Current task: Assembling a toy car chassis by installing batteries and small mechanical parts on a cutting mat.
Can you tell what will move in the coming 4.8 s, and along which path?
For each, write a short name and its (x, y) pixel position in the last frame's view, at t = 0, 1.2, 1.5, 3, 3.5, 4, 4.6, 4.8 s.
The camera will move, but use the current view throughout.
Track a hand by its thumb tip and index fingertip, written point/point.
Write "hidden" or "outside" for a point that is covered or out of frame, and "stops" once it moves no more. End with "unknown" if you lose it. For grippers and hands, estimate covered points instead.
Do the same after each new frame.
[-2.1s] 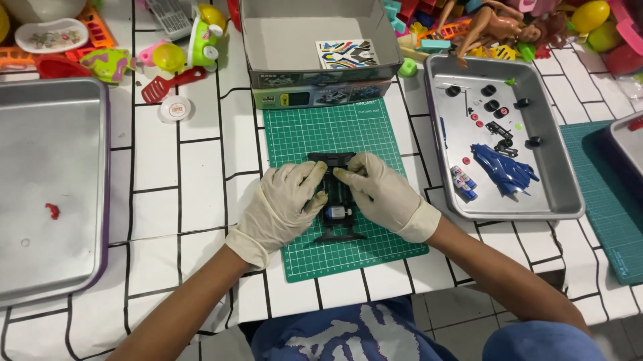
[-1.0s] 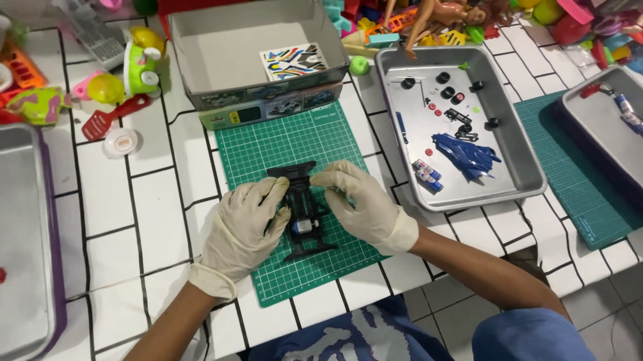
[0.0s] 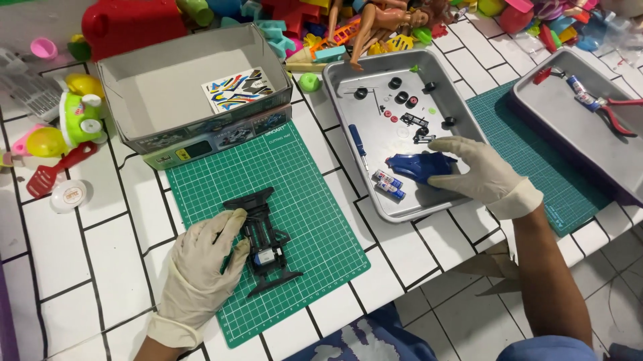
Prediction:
left hand: (244, 239)/(242, 213) (242, 239)/(242, 214) (243, 239)/(242, 214) (237, 236)/(207, 197) (219, 206)/(204, 175) (225, 208)/(222, 199) (224, 208)/(219, 206) (225, 209)/(220, 207)
right hand: (431, 181)/(428, 148) (429, 154)/(418, 146) (414, 139)/(411, 115) (386, 106)/(379, 103) (309, 152)/(294, 157) (255, 204)/(236, 191) (255, 213)/(238, 202) (260, 213)/(243, 202)

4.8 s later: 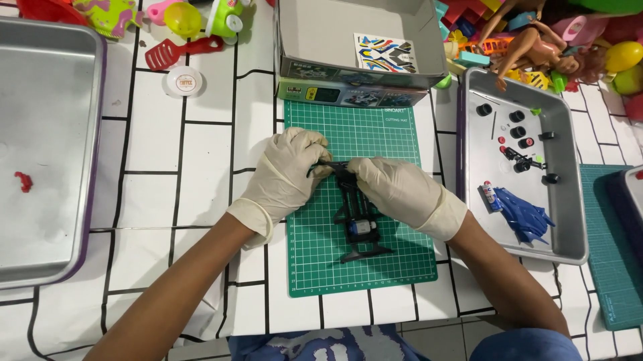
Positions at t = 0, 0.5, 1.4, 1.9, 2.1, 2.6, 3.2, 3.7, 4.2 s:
black toy car chassis: (357, 211) (360, 208) (351, 217) (352, 213) (351, 211) (364, 224) (366, 228) (362, 215) (363, 219)
small black plastic bracket: (513, 154) (513, 154) (513, 154) (512, 156) (511, 156) (516, 156) (517, 151) (494, 136) (363, 179)
left hand: (331, 167)/(325, 163) (331, 166)/(324, 163) (341, 169)/(337, 161) (338, 170)/(337, 160) (336, 167)/(335, 156) (359, 182)/(353, 165) (365, 191)/(360, 173) (356, 171)/(351, 167) (360, 190)/(357, 172)
right hand: (362, 186)/(354, 169) (382, 163)/(404, 114) (348, 193)/(358, 157) (498, 144)/(503, 127) (514, 163)/(521, 151) (521, 163)/(523, 150) (519, 158)/(516, 146) (508, 149)/(512, 136) (378, 188)/(381, 181)

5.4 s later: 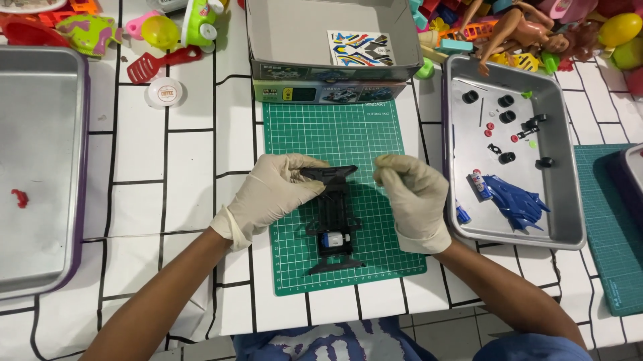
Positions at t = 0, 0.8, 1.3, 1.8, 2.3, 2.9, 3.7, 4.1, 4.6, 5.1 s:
black toy car chassis: (333, 219) (332, 215) (331, 211) (333, 211) (333, 214) (332, 213) (337, 208) (340, 196) (330, 201) (337, 210)
blue car body shell: (514, 201) (514, 201) (514, 201) (514, 201) (514, 201) (514, 201) (520, 196) (520, 187) (578, 169) (515, 189)
left hand: (327, 188)/(326, 167) (335, 179)/(332, 145) (326, 179)/(329, 176) (319, 170)/(323, 192) (329, 173)/(323, 194) (329, 171)/(327, 192) (341, 175)/(335, 138) (328, 160)/(322, 144) (309, 162)/(308, 158) (313, 166)/(315, 168)
right hand: (378, 170)/(379, 161) (342, 186)/(350, 164) (340, 189)/(346, 180) (348, 185)/(348, 183) (346, 185)/(345, 186) (344, 185)/(348, 189) (522, 218)/(533, 185) (518, 215)/(533, 174) (571, 200)/(582, 164) (513, 218)/(525, 181)

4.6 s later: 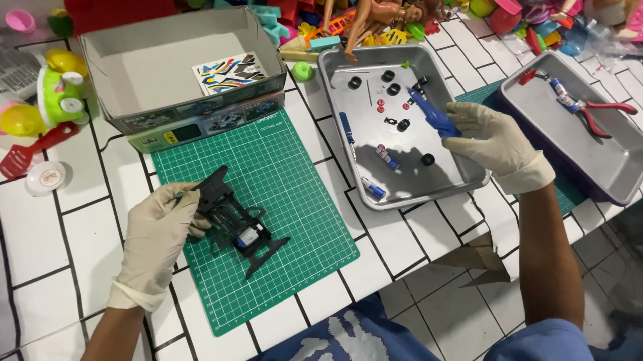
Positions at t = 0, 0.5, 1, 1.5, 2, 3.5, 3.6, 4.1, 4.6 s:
blue car body shell: (436, 115) (406, 150) (405, 137) (404, 139) (404, 139) (334, 112) (292, 145) (266, 190) (269, 190)
small red plastic part: outside outside outside outside outside (207, 185) (214, 191) (226, 203) (225, 203)
left hand: (200, 192)/(200, 188) (203, 195)/(208, 195) (159, 215)/(164, 204) outside outside (221, 185)/(219, 172) (225, 192)/(222, 174) (233, 210)/(233, 196) (226, 209)/(231, 203)
right hand: (445, 143)/(446, 109) (415, 175)/(416, 139) (413, 164)/(419, 126) (412, 164)/(420, 127) (414, 161)/(421, 128) (339, 156)/(349, 100) (310, 180)/(309, 126) (295, 206)/(275, 168) (298, 204)/(279, 171)

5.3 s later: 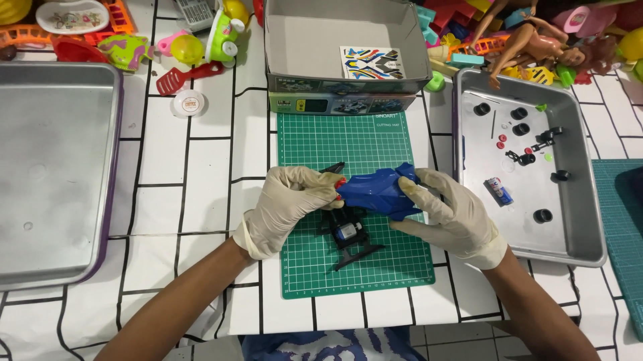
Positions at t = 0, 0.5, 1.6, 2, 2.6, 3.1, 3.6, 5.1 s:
blue car body shell: (380, 192) (379, 193) (540, 174) (541, 170) (523, 180) (517, 177) (522, 184) (529, 188)
right hand: (397, 214)/(401, 180) (399, 216)/(403, 180) (542, 205)/(561, 171) (543, 197)/(562, 172) (532, 206)/(546, 179) (532, 164)/(532, 158) (516, 193)/(526, 164) (552, 176)/(543, 168)

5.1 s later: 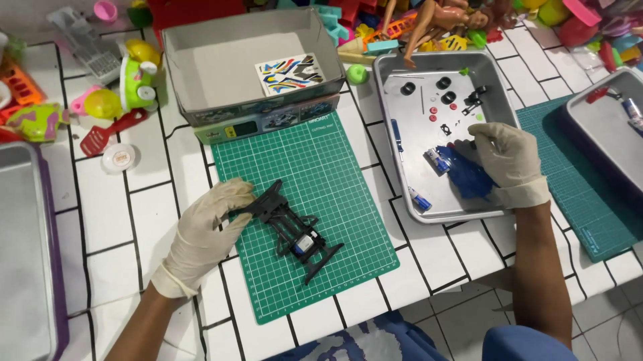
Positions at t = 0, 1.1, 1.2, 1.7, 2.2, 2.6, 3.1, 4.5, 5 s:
black toy car chassis: (290, 231) (284, 226) (288, 224) (306, 227) (308, 212) (308, 212) stops
left hand: (251, 213)/(252, 199) (240, 213)/(237, 212) (240, 216)/(238, 217) (292, 250)/(281, 202) (310, 255)/(280, 206) stops
right hand: (480, 135)/(471, 130) (485, 96)/(483, 94) (486, 92)/(484, 90) (409, 132)/(408, 130) (309, 202)/(310, 193) (330, 191)/(321, 186) (315, 222)/(294, 199) (314, 227)/(303, 207) (316, 230)/(310, 214)

